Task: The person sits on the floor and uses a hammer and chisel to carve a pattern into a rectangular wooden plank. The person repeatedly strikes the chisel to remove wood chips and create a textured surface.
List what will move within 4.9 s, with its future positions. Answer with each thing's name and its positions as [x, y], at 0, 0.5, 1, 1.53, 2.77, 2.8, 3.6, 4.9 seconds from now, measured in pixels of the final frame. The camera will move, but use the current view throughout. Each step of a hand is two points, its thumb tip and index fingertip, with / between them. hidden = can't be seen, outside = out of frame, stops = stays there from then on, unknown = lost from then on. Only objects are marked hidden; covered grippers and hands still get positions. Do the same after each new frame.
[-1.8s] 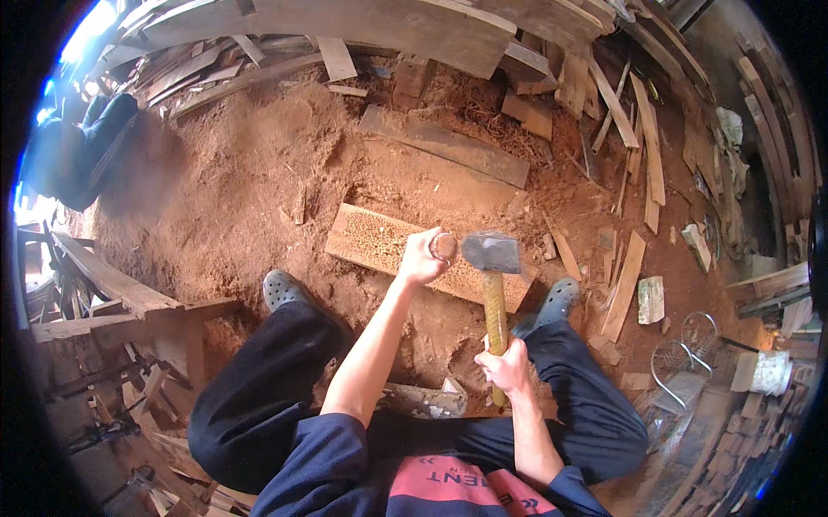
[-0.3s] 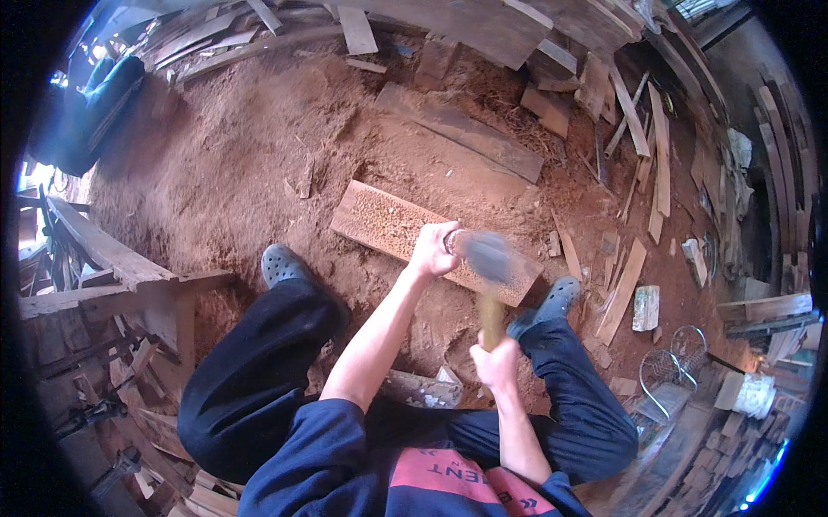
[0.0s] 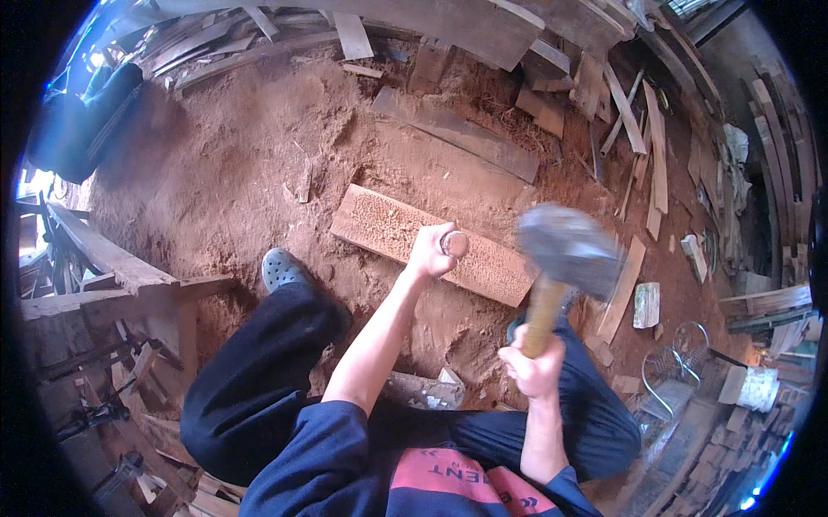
hammer with yellow handle: [550, 295] [494, 293] [504, 315] [496, 309] [488, 323] [489, 324] [483, 318] [485, 293]
chisel with wooden handle: [450, 244] [450, 246] [449, 247] [448, 246] [401, 214] [400, 213] [456, 240] [448, 236]
left hand: [460, 253]/[453, 243] [456, 251]/[454, 241] [460, 259]/[454, 245] [460, 254]/[454, 245] [429, 225]/[429, 220] [423, 223]/[422, 217] [471, 242]/[465, 232] [462, 243]/[459, 231]
right hand: [506, 349]/[520, 345] [486, 347]/[493, 345] [488, 344]/[494, 341] [475, 354]/[481, 349] [466, 354]/[469, 356] [467, 354]/[469, 357] [463, 349]/[465, 352] [473, 343]/[478, 340]

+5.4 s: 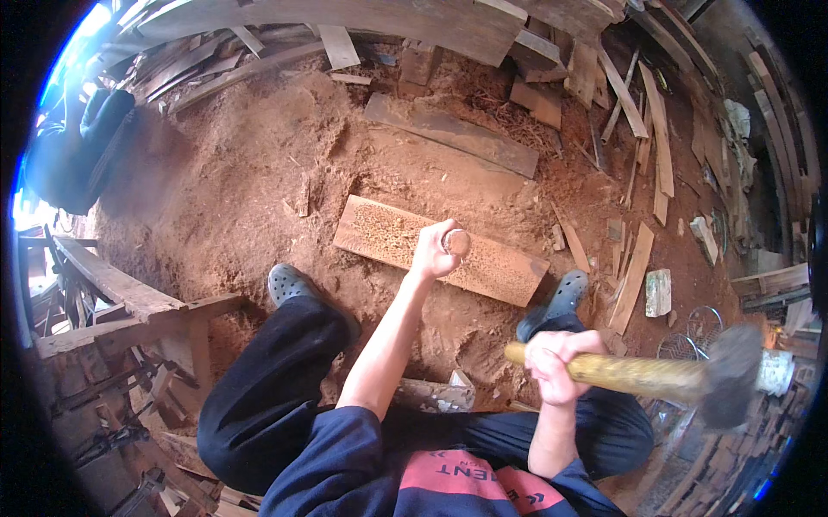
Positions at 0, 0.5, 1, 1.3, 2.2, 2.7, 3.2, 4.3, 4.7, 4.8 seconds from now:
hammer with yellow handle: [660, 377] [567, 307] [473, 294] [639, 359] [504, 321] [497, 324] stops
chisel with wooden handle: [452, 243] [446, 246] [450, 246] [452, 245] [450, 246] [400, 227] [398, 218] [418, 232] [464, 236] [447, 234]
left hand: [467, 247]/[460, 236] [460, 251]/[456, 240] [465, 250]/[457, 239] [462, 252]/[458, 239] [461, 251]/[457, 240] [420, 236]/[415, 225] [417, 225]/[412, 217] [441, 246]/[443, 235] [480, 249]/[478, 241] [470, 248]/[464, 239]
right hand: [533, 348]/[555, 351] [510, 348]/[524, 347] [483, 337]/[487, 331] [523, 353]/[542, 354] [481, 352]/[490, 346] [472, 352]/[481, 349] [471, 351]/[482, 353] [464, 350]/[475, 351] stops

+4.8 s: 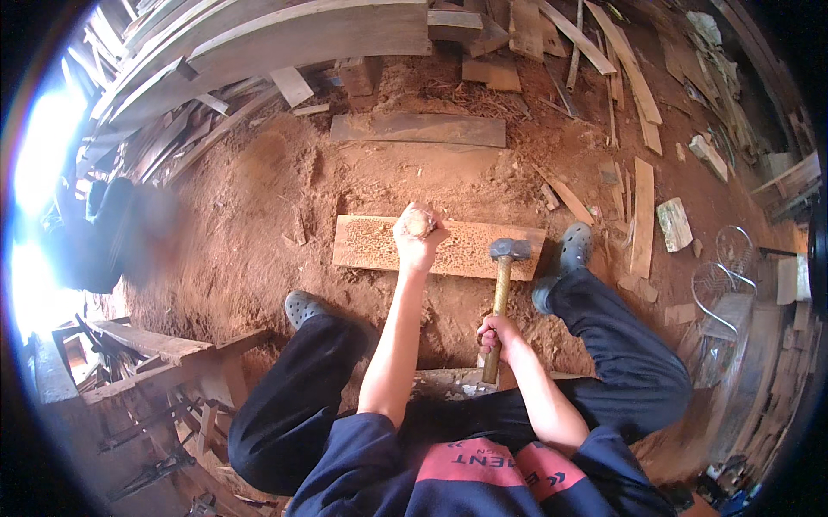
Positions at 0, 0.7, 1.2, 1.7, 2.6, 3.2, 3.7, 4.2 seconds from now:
hammer with yellow handle: [501, 296] [499, 301] [522, 280] [507, 273] [501, 274] [516, 276] [684, 329] [599, 274]
chisel with wooden handle: [419, 224] [425, 224] [451, 222] [459, 231] [454, 228] [466, 233] stops
left hand: [445, 230]/[436, 223] [454, 230]/[441, 223] [472, 229]/[461, 223] [476, 234]/[469, 228] [481, 228]/[475, 222] [480, 234]/[475, 228] [478, 236]/[471, 230] [473, 237]/[468, 231]
right hand: [480, 328]/[489, 327] [479, 333]/[484, 332] [505, 328]/[514, 324] [513, 321]/[522, 311] [511, 312]/[515, 304] [517, 311]/[522, 308] [571, 307]/[590, 309] [548, 314]/[560, 313]

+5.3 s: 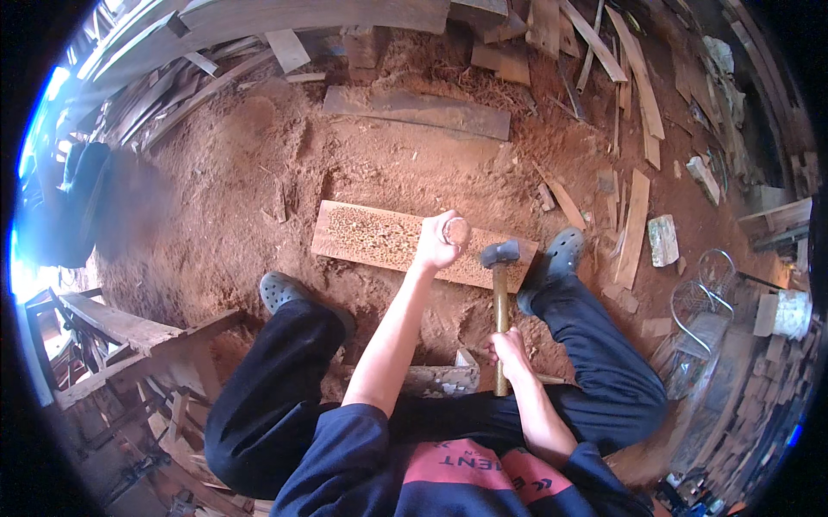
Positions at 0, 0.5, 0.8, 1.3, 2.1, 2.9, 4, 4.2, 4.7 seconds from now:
hammer with yellow handle: [501, 302] [501, 301] [499, 300] [487, 304] [492, 308] [488, 308] [502, 292] [496, 294] [519, 289]
chisel with wooden handle: [453, 231] [443, 215] [405, 200] [487, 253] [503, 262] [489, 266] [458, 234] [460, 234] [476, 233]
left hand: [468, 239]/[458, 231] [462, 232]/[454, 220] [432, 215]/[419, 200] [495, 260]/[489, 249] [500, 264]/[502, 248] [500, 271]/[498, 256] [487, 241]/[476, 235] [489, 242]/[478, 236] [492, 244]/[487, 234]
right hand: [491, 339]/[494, 339] [491, 338]/[489, 342] [488, 340]/[488, 342] [473, 336]/[475, 338] [476, 333]/[477, 339] [472, 335]/[476, 338] [507, 341]/[513, 330] [500, 343]/[505, 331] [508, 349]/[517, 342]

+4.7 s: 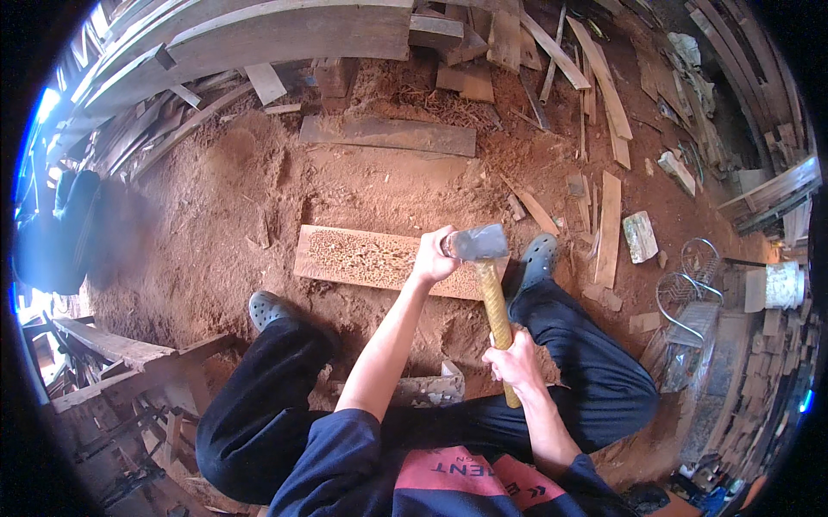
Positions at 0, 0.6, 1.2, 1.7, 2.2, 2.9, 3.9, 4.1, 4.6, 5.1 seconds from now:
hammer with yellow handle: [493, 295] [485, 303] [597, 342] [646, 328] [552, 289] [481, 318] [483, 320] [483, 319] [485, 315] [486, 312]
chisel with wooden handle: [448, 246] [449, 253] [457, 255] [455, 257] [453, 259] [454, 258] [420, 249] [474, 278] [355, 195] [367, 245]
left hand: [463, 255]/[458, 246] [466, 264]/[459, 253] [465, 260]/[461, 250] [464, 261]/[461, 253] [462, 264]/[457, 254] [465, 265]/[460, 254] [438, 259]/[434, 254] [473, 277]/[471, 272] [390, 196]/[369, 195] [398, 243]/[380, 247]
right hand: [487, 353]/[495, 346] [491, 346]/[497, 341] [519, 343]/[531, 344] [544, 348]/[565, 349] [525, 348]/[533, 344] [478, 370]/[483, 365] [462, 352]/[471, 353] [465, 350]/[471, 351] [462, 341]/[475, 339] [469, 342]/[477, 336]

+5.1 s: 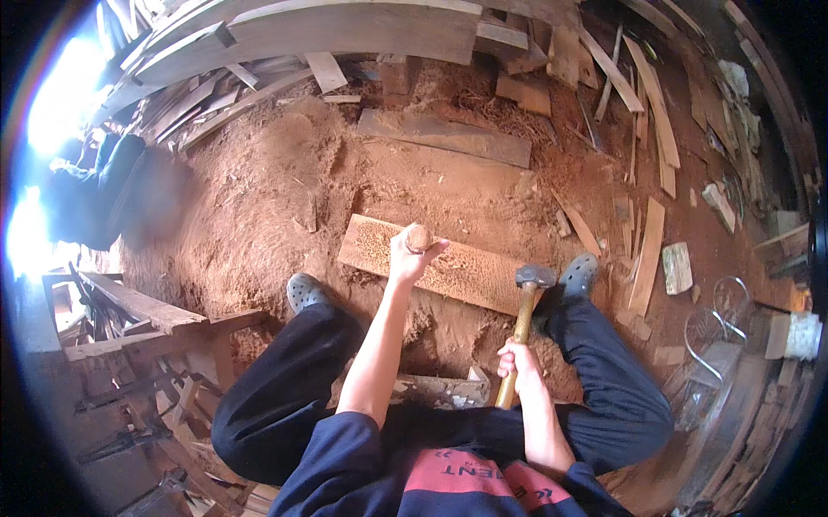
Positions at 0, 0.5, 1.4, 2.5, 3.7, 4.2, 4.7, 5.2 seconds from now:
hammer with yellow handle: [523, 322] [482, 291] [470, 286] [638, 318] [669, 311] [460, 303] [505, 306] [497, 326]
chisel with wooden handle: [417, 240] [426, 247] [425, 246] [436, 249] [435, 251] [434, 251] [434, 251] [410, 245]
left hand: [447, 243]/[428, 244] [450, 252]/[436, 248] [447, 249]/[435, 244] [447, 255]/[439, 249] [446, 258]/[437, 251] [448, 254]/[440, 248] [444, 259]/[437, 251] [431, 252]/[423, 244]
right hand: [502, 349]/[510, 344] [495, 340]/[502, 329] [469, 341]/[479, 338] [527, 321]/[539, 321] [541, 330]/[560, 331] [474, 351]/[484, 347] [497, 349]/[502, 346] [485, 361]/[491, 358]

